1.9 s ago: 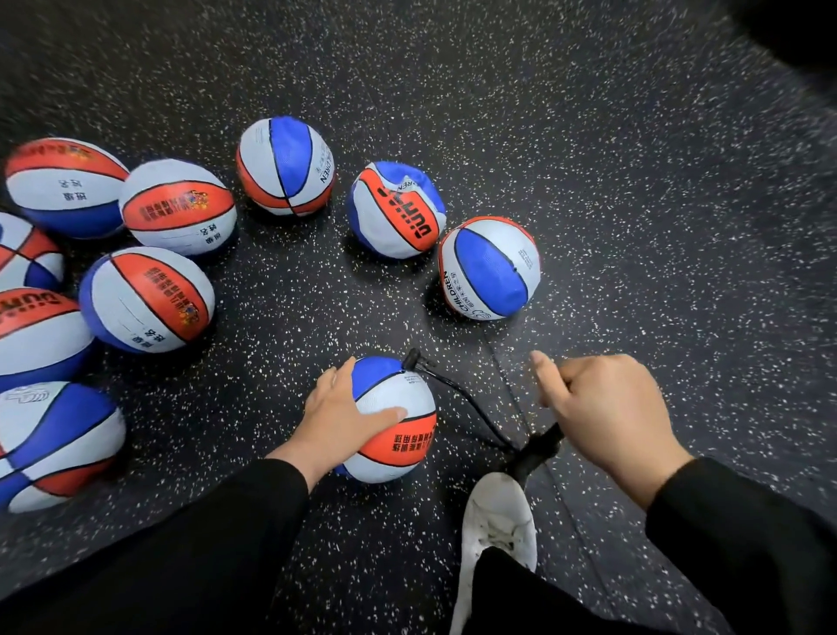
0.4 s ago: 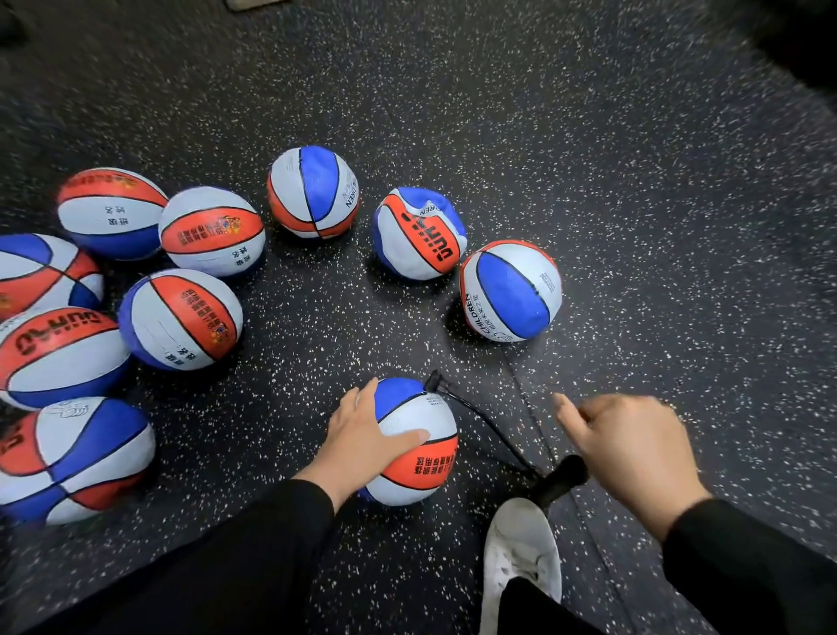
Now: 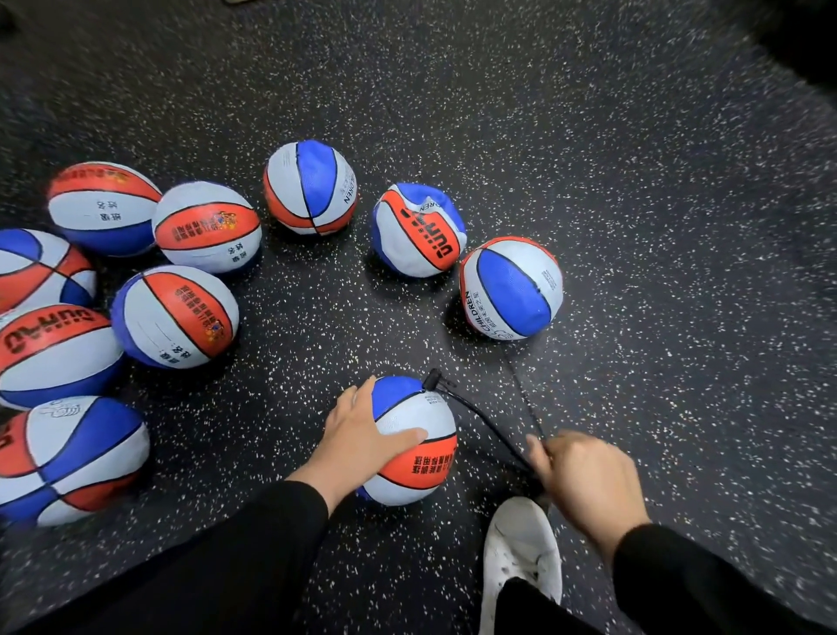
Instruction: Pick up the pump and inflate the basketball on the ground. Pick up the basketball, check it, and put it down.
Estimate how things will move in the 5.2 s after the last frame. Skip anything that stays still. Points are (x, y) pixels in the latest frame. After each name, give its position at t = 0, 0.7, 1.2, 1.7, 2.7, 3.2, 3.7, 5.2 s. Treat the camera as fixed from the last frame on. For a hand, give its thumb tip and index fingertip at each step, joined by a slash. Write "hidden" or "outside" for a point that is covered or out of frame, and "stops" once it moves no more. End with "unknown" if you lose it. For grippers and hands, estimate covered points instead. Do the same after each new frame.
red, white and blue basketball: (400, 440) (395, 441) (393, 456) (393, 455) (379, 452) (356, 463) (363, 433) hidden
black air pump with hose: (549, 487) (451, 475) (438, 471) (411, 466) outside stops
left hand: (424, 430)/(371, 373) (419, 439)/(370, 374) (433, 438)/(416, 383) (436, 439)/(422, 383) (408, 439)/(397, 378) (305, 417)/(322, 422) (290, 435)/(348, 430) unknown
right hand: (525, 443)/(558, 479) (435, 370)/(462, 402) (420, 392)/(445, 426) (457, 368)/(460, 381) (402, 410)/(412, 406) (353, 435)/(374, 424) (381, 377)/(370, 375) unknown

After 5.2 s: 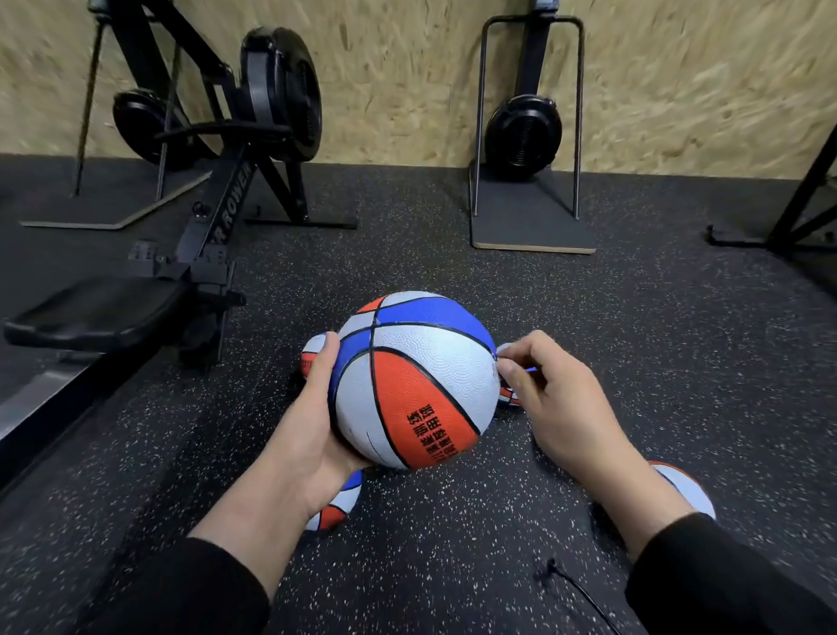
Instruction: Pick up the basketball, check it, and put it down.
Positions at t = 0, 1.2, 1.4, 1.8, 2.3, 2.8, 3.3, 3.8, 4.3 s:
red, white and blue basketball: (413, 380) (416, 380) (418, 369) (411, 375) (411, 374) (403, 385) (392, 370) (417, 421) (415, 524)
left hand: (335, 333)/(389, 350) (349, 331)/(390, 343) (356, 327)/(370, 330) (356, 333)/(378, 337) (336, 334)/(385, 340) (335, 337)/(385, 345) (315, 336)/(379, 339) (371, 383)/(369, 383) (385, 468)/(379, 485)
right hand: (502, 364)/(500, 368) (513, 378)/(520, 396) (519, 351)/(536, 396) (505, 385)/(513, 397) (513, 356)/(538, 402) (495, 379)/(513, 402) (527, 335)/(504, 366) (492, 389)/(459, 389) (458, 471)/(444, 495)

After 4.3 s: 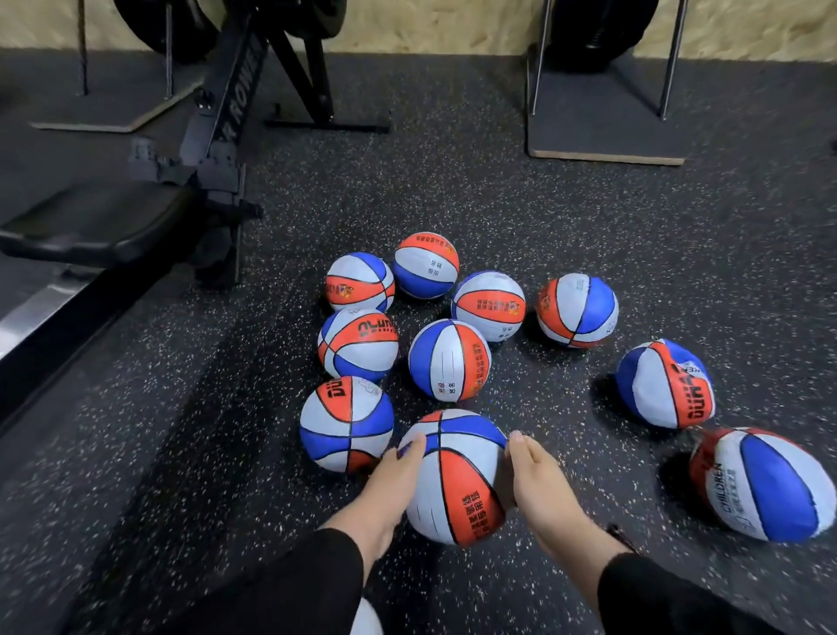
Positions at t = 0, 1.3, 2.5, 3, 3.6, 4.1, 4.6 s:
red, white and blue basketball: (454, 477) (461, 453) (490, 465) stops
soft red, white and blue basketball: (762, 484) (762, 484) (762, 484) (775, 483) (762, 479) (759, 346) (766, 382)
metal inflation needle: hidden hidden (775, 438) (836, 464) outside outside hidden
left hand: (424, 423)/(415, 437) (488, 406)/(470, 379) (682, 486)/(651, 450) (740, 474)/(691, 444) (733, 452)/(740, 445) (797, 322)/(681, 298) outside/(591, 230)
right hand: (516, 433)/(497, 460) (536, 390)/(537, 415) (789, 438)/(786, 455) outside/(830, 486) outside/(820, 484) outside outside

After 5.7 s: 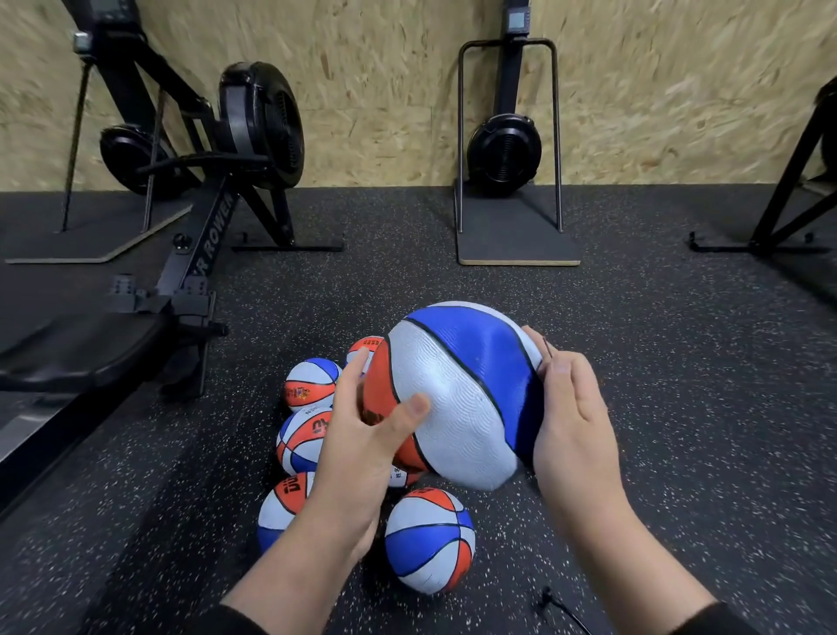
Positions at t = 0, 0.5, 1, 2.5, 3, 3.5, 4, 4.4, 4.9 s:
soft red, white and blue basketball: (454, 394) (459, 396) (452, 392) (427, 410) (423, 407) (421, 409) (418, 405) (427, 417) (436, 430)
metal inflation needle: (547, 348) (550, 348) (563, 343) (527, 326) (469, 356) (469, 367) (472, 376) (467, 373) (474, 386)
left hand: (437, 410)/(392, 345) (374, 371)/(420, 368) (453, 448)/(370, 337) (364, 389)/(397, 376) (383, 395)/(376, 369) (379, 399)/(376, 369) (392, 407)/(354, 355) (413, 406)/(373, 370) (399, 411)/(396, 383)
right hand: (559, 356)/(521, 350) (564, 352)/(524, 340) (549, 365)/(551, 392) (538, 336)/(528, 321) (483, 365)/(467, 355) (483, 376)/(465, 373) (483, 381)/(469, 389) (474, 382)/(461, 377) (475, 396)/(475, 395)

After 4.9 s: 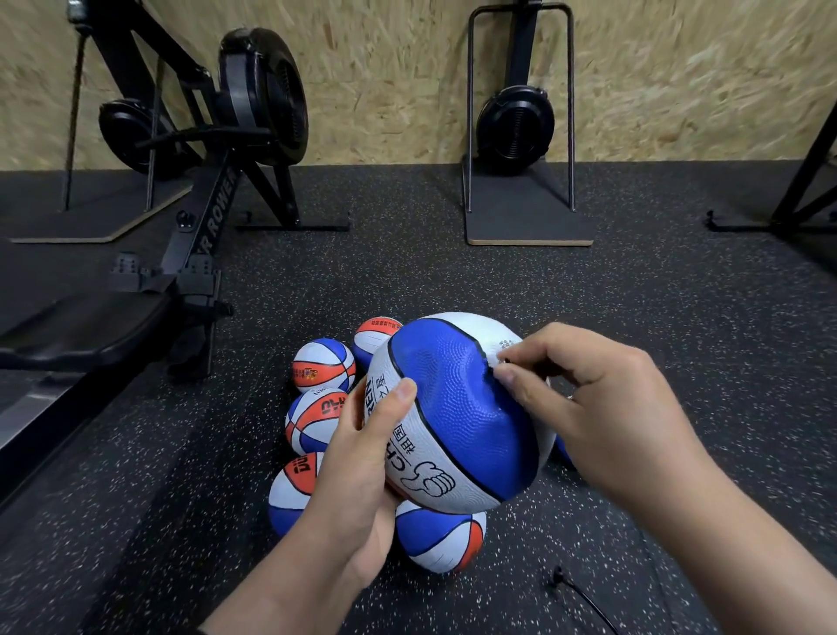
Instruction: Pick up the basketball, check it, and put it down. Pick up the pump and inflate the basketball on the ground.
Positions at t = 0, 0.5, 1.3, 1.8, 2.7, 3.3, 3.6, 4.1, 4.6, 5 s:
soft red, white and blue basketball: (460, 412) (463, 425) (460, 424) (467, 444) (529, 616) (561, 595) (562, 595) (568, 587) stops
black air pump with hose: (587, 604) (587, 604) (587, 604) (587, 604) outside outside outside outside stops
metal inflation needle: (497, 365) (497, 377) (500, 382) (500, 405) (554, 578) (589, 566) (591, 562) (591, 562) hidden hidden
left hand: (419, 391)/(413, 362) (439, 397)/(417, 370) (427, 393)/(412, 370) (445, 405)/(428, 392) (517, 567)/(490, 580) (550, 552)/(520, 556) (539, 542)/(505, 529) (585, 592)/(546, 525) stops
right hand: (501, 376)/(502, 375) (500, 386)/(506, 392) (510, 389)/(494, 381) (507, 408)/(494, 410) (573, 596)/(577, 570) (613, 541)/(601, 552) (602, 555)/(595, 556) (606, 547)/(609, 543) (595, 552)/(601, 544) (592, 561)/(589, 544)

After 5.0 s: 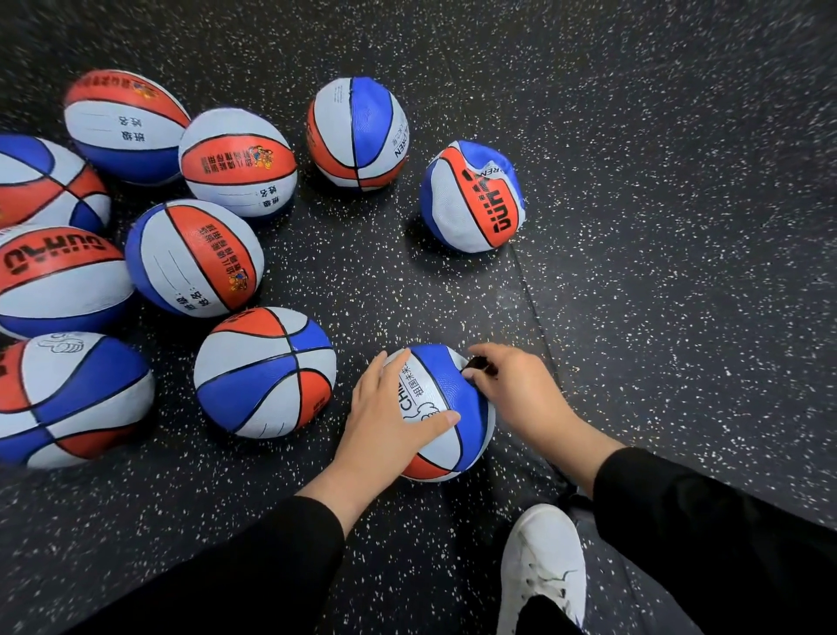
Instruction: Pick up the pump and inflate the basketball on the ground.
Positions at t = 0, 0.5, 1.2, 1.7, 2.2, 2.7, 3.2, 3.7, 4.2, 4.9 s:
soft red, white and blue basketball: (434, 412) (432, 412) (431, 412) (433, 412) (431, 410) (442, 428) stops
black air pump with hose: (575, 499) (578, 502) (580, 503) (581, 504) (587, 506) (594, 517) (619, 524) (570, 486) (610, 519) (614, 508)
left hand: (454, 414)/(406, 343) (450, 412)/(403, 343) (449, 411)/(402, 342) (451, 410)/(405, 343) (452, 404)/(404, 341) (476, 448)/(413, 353) (486, 466)/(421, 370) (482, 463)/(418, 369) (482, 456)/(417, 358) (484, 449)/(418, 352)
right hand: (469, 370)/(467, 349) (488, 385)/(479, 331) (485, 385)/(488, 334) (486, 382)/(494, 348) (489, 378)/(501, 375) (582, 546)/(592, 487) (624, 448)/(665, 490) (553, 496)/(581, 533) (618, 443)/(658, 493) (613, 408)/(657, 457)

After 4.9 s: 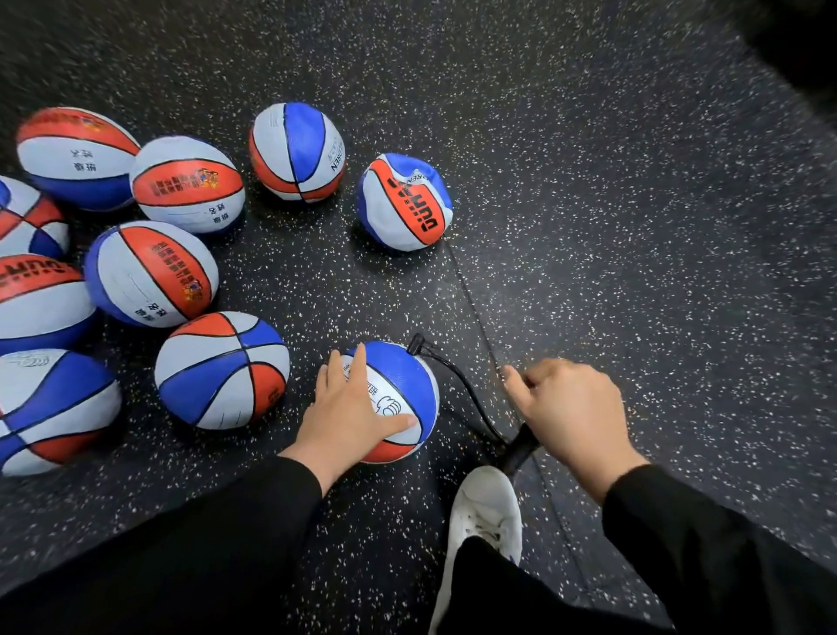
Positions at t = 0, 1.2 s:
right hand: (508, 366)/(547, 404) (491, 388)/(531, 420)

